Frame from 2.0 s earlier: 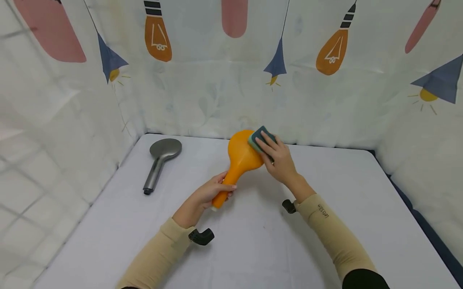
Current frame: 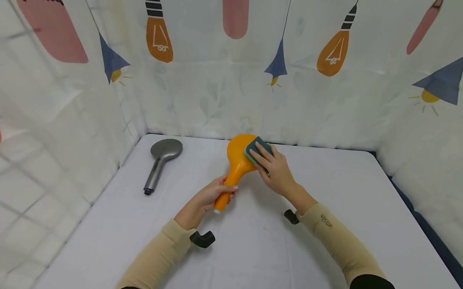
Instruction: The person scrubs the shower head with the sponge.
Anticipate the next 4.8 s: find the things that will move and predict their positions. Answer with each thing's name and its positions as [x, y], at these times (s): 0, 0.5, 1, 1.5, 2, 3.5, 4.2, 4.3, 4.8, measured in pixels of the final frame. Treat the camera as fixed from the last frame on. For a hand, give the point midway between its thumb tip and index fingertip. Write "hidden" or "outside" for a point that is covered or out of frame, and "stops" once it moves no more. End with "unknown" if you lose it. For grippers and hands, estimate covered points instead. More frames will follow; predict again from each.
orange shower head: [238, 167] [239, 170] [239, 171] [241, 173] [243, 175] [251, 174] [251, 172] [251, 171] [252, 175]
green sponge: [258, 153] [269, 151] [272, 155] [263, 154] [261, 152] [274, 141] [272, 139] [273, 138] [265, 145]
left hand: [232, 184] [231, 188] [231, 190] [234, 192] [235, 194] [240, 194] [244, 189] [243, 188] [245, 192]
right hand: [246, 159] [256, 158] [259, 160] [249, 164] [249, 162] [262, 142] [258, 145] [259, 143] [252, 150]

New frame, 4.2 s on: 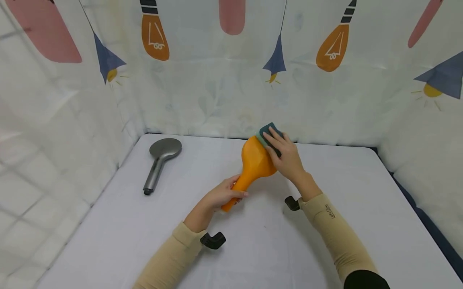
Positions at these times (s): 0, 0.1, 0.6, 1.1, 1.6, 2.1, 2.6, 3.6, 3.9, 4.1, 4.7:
orange shower head: [250, 171] [250, 170] [251, 174] [255, 173] [253, 173] [251, 173] [246, 169] [240, 167] stops
green sponge: [271, 137] [272, 137] [263, 143] [244, 159] [280, 142] [251, 161] [271, 150] [262, 155] [256, 161] [266, 151] [276, 149]
left hand: [243, 188] [242, 187] [244, 191] [245, 192] [244, 191] [242, 190] [238, 188] [235, 179] stops
right hand: [256, 144] [257, 142] [251, 149] [234, 171] [266, 143] [241, 172] [259, 157] [251, 169] [249, 173] [255, 168] [270, 148]

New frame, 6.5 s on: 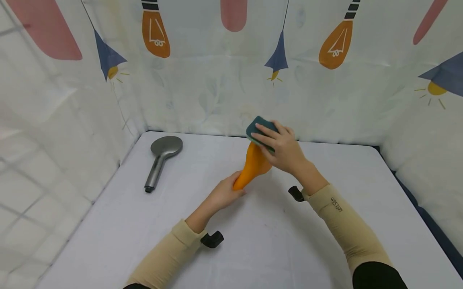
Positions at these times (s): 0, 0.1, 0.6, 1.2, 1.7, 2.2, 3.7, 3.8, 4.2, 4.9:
orange shower head: [252, 167] [253, 166] [251, 166] [246, 163] [246, 164] [243, 165] [245, 170] [247, 169] [242, 166] [239, 165]
green sponge: [261, 132] [269, 129] [245, 151] [264, 137] [271, 137] [263, 145] [253, 149] [235, 163] [265, 146] [257, 154]
right hand: [248, 142] [255, 135] [234, 164] [251, 144] [258, 145] [252, 154] [240, 159] [227, 173] [250, 155] [246, 163]

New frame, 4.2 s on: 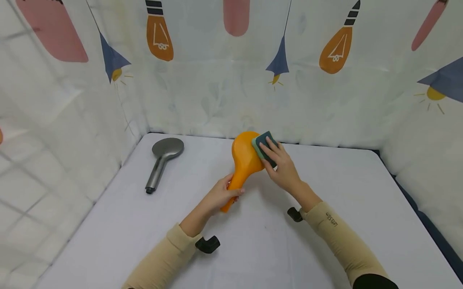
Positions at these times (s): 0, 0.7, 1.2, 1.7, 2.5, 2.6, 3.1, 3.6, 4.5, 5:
green sponge: [266, 149] [257, 156] [245, 169] [268, 145] [253, 155] [248, 159] [251, 161] [274, 149] [281, 150] [272, 148]
left hand: [238, 186] [238, 183] [237, 182] [239, 190] [239, 184] [239, 184] [239, 186] [235, 184] [236, 176] [234, 176]
right hand: [250, 157] [247, 164] [239, 181] [257, 146] [244, 163] [242, 168] [244, 168] [265, 153] [273, 152] [264, 152]

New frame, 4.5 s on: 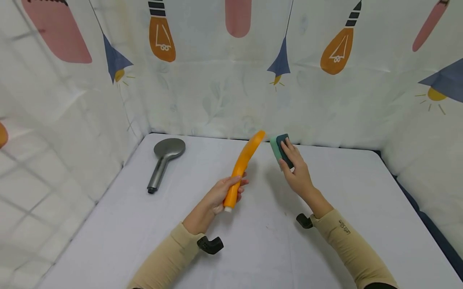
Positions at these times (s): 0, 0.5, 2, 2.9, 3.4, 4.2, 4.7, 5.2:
orange shower head: [241, 165] [243, 169] [246, 177] [246, 177] [245, 177] [245, 172] [241, 166] [238, 164]
green sponge: [282, 150] [274, 149] [265, 146] [241, 156] [266, 142] [250, 152] [267, 149] [275, 150]
left hand: [237, 176] [236, 176] [240, 186] [239, 188] [239, 188] [239, 182] [234, 177] [230, 174]
right hand: [275, 152] [266, 153] [251, 153] [233, 166] [251, 151] [241, 161] [255, 158] [262, 161]

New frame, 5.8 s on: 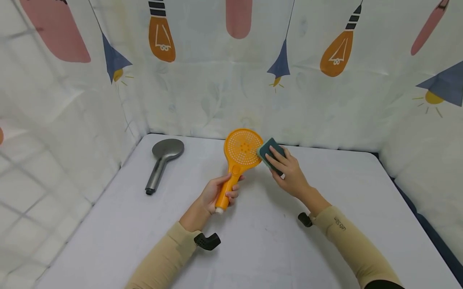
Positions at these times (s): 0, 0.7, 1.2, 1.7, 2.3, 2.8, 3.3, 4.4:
orange shower head: [238, 166] [240, 168] [246, 174] [249, 178] [252, 180] [250, 180] [250, 177] [246, 173]
green sponge: [271, 155] [258, 163] [270, 145] [268, 143] [262, 143] [275, 146] [249, 153] [255, 156]
left hand: [230, 176] [233, 178] [240, 185] [243, 188] [245, 191] [244, 191] [246, 188] [241, 183]
right hand: [259, 166] [253, 173] [258, 150] [254, 148] [248, 150] [260, 149] [240, 158] [248, 165]

